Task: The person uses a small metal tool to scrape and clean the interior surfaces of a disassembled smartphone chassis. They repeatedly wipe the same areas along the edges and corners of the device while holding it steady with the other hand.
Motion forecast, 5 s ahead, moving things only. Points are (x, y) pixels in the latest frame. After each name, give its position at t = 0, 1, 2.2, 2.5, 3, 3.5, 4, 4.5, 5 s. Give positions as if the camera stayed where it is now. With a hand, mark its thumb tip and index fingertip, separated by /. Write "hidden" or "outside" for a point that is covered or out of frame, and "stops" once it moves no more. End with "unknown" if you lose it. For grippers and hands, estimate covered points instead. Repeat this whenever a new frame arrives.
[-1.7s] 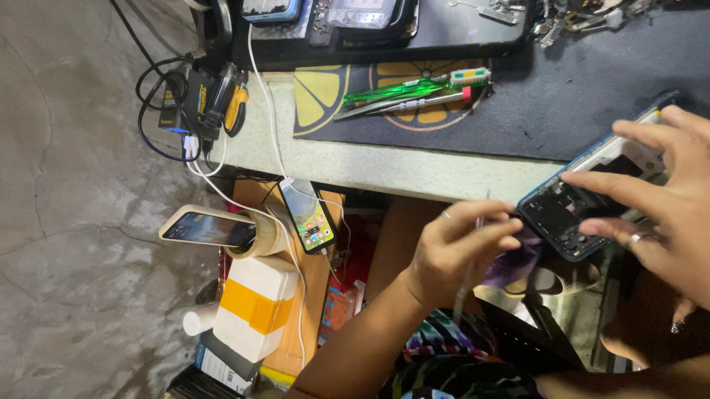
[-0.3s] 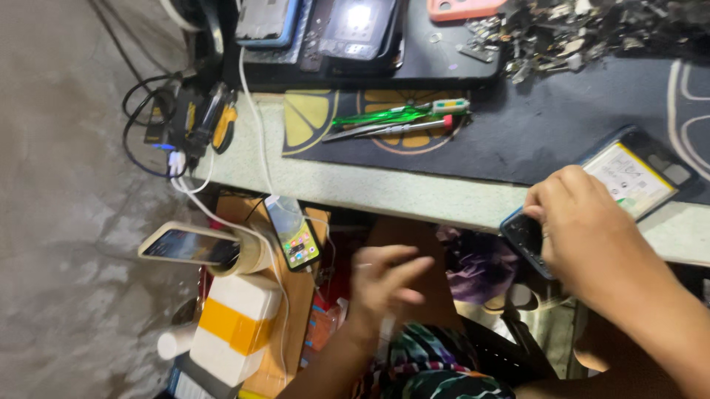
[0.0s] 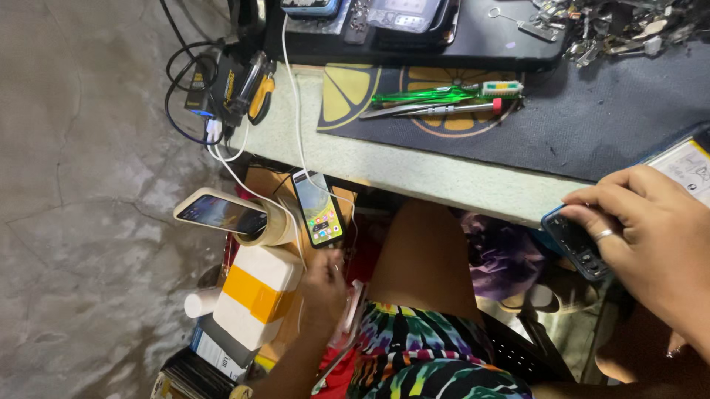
disassembled blue smartphone chassis: (641, 201) (621, 215) (606, 214) (604, 211) (620, 211) (637, 207) (640, 195) (645, 195) (648, 195)
thin metal scraping tool: (336, 277) (326, 252) (321, 244) (321, 245) (361, 248) (452, 254) (498, 254) (505, 240) (508, 248)
left hand: (338, 256)/(340, 257) (340, 245)/(306, 221) (333, 242)/(306, 217) (331, 247)/(309, 221) (297, 226)/(306, 212) (497, 253)/(496, 239) (535, 241)/(535, 232) (543, 228)/(543, 223) (549, 234)/(550, 231)
right hand: (570, 211)/(573, 196) (575, 218)/(571, 200) (563, 200)/(573, 209) (565, 201)/(573, 208) (617, 176)/(606, 198) (612, 287)/(612, 264) (581, 257)/(595, 186) stops

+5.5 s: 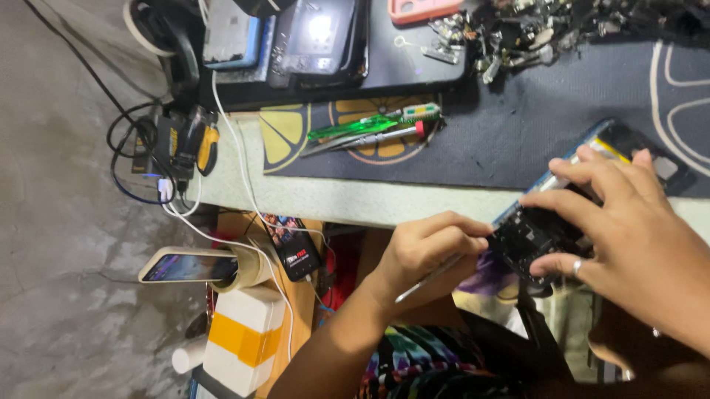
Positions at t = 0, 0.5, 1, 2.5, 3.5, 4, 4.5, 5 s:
thin metal scraping tool: (444, 266) (441, 254) (443, 259) (449, 263) (447, 262) (436, 250) (462, 313) (468, 310)
left hand: (481, 255)/(473, 254) (488, 247)/(480, 241) (482, 248)/(475, 243) (490, 243)/(479, 248) (488, 246)/(478, 245) (482, 234)/(472, 230) (488, 273)/(490, 247) (486, 273)/(490, 250)
right hand: (538, 266)/(535, 200) (537, 270)/(534, 202) (537, 269)/(533, 202) (539, 270)/(533, 198) (541, 268)/(533, 198) (542, 266)/(534, 196) (531, 237)/(516, 225) (519, 227)/(518, 214)

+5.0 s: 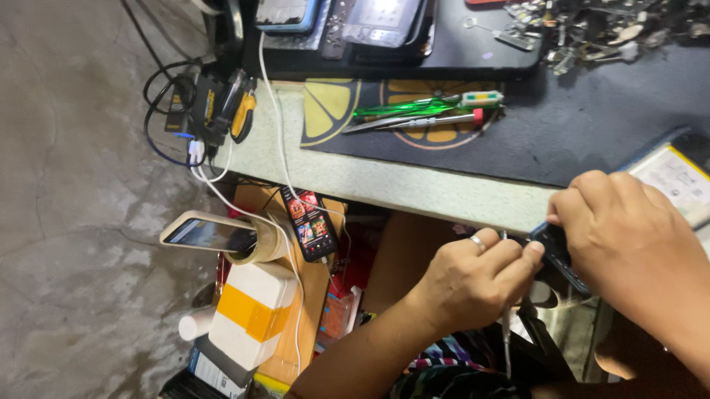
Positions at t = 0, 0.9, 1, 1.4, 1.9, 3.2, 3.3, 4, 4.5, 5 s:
disassembled blue smartphone chassis: (627, 208) (645, 209) (647, 211) (639, 208) (642, 206) (618, 213) (619, 215) (611, 223) stops
thin metal scraping tool: (506, 305) (467, 281) (461, 267) (495, 266) (500, 257) (358, 306) (350, 300) (305, 265) (305, 266) (305, 259)
left hand: (527, 269)/(536, 246) (502, 249)/(507, 243) (509, 252)/(508, 243) (539, 245)/(543, 238) (542, 238)/(546, 235) (382, 303)/(390, 309) (339, 281)/(347, 287) (311, 265)/(308, 247) (312, 267)/(308, 248) (312, 257)/(312, 241)
right hand: (564, 226)/(565, 212) (593, 312)/(583, 271) (591, 318)/(582, 283) (575, 254)/(570, 209) (576, 256)/(571, 210) (564, 220)/(561, 214) (568, 215)/(566, 213) (559, 206)/(568, 217) (569, 205)/(579, 220) (565, 202)/(578, 217)

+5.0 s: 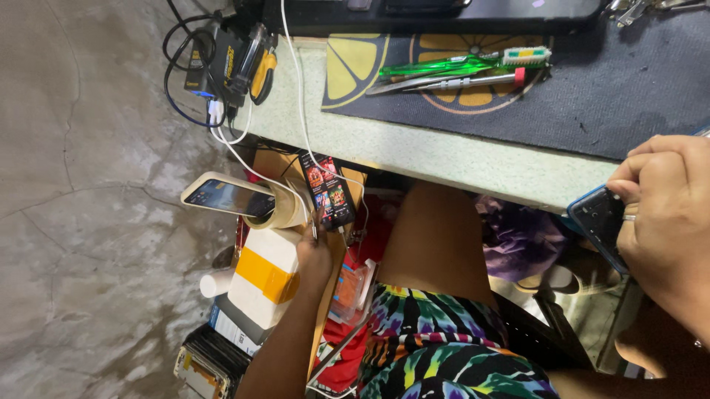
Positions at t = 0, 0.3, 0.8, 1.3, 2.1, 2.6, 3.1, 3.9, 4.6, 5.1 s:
disassembled blue smartphone chassis: (668, 199) (671, 198) (674, 197) (672, 197) (669, 195) (680, 190) outside (701, 186) (685, 191) (684, 190)
thin metal scraping tool: (314, 226) (303, 221) (307, 223) (317, 212) (436, 326) (496, 228) (528, 226) (470, 230) (322, 212) (313, 207)
left hand: (322, 225)/(322, 208) (315, 218)/(320, 208) (320, 218)/(322, 207) (327, 207)/(328, 195) (456, 319)/(467, 317) (564, 236)/(568, 214) (570, 222)/(585, 210) (515, 230)/(517, 223) (335, 213)/(340, 209) (325, 212)/(321, 196)
right hand: (616, 175)/(631, 192) (623, 172)/(636, 191) (653, 168)/(652, 187) (659, 166)/(649, 185) (687, 154)/(662, 176) (656, 192)/(682, 159) (631, 210)/(628, 175) (629, 207)/(624, 187) (623, 188)/(623, 189) (623, 187)/(622, 190)

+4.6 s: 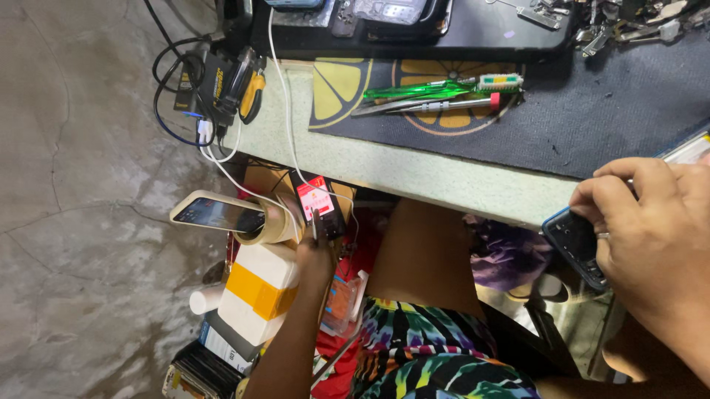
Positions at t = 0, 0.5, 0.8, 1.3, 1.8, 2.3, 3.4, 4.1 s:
disassembled blue smartphone chassis: (646, 203) (645, 203) (634, 204) (633, 208) (640, 207) (636, 206) (626, 205) (663, 197)
thin metal scraping tool: (313, 225) (304, 220) (306, 224) (307, 228) (304, 221) (296, 224) (448, 260) (514, 221)
left hand: (325, 225)/(330, 221) (316, 224)/(312, 208) (317, 221)/(324, 217) (318, 223)/(322, 210) (314, 218)/(314, 205) (308, 219)/(308, 207) (480, 265)/(519, 249) (557, 216)/(571, 208)
right hand: (591, 200)/(591, 201) (591, 199)/(589, 202) (585, 194)/(592, 202) (578, 191)/(591, 202) (585, 186)/(599, 198) (593, 183)/(606, 203) (608, 207)/(617, 176) (614, 248)/(646, 170)

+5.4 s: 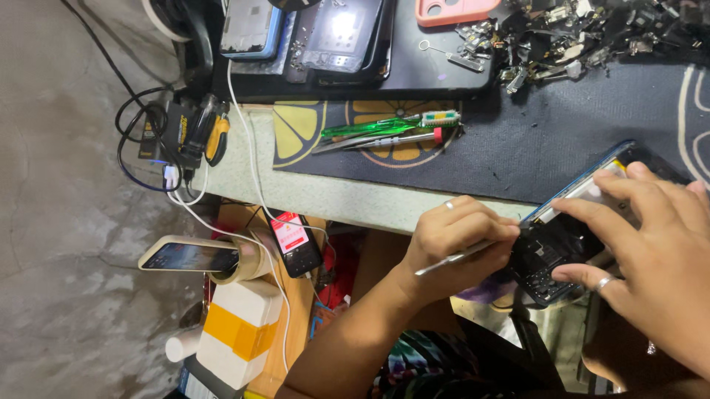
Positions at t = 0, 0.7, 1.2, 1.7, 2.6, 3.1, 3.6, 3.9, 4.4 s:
thin metal scraping tool: (467, 252) (459, 257) (470, 256) (465, 257) (457, 271) (469, 273) (468, 276) (457, 265) (467, 269)

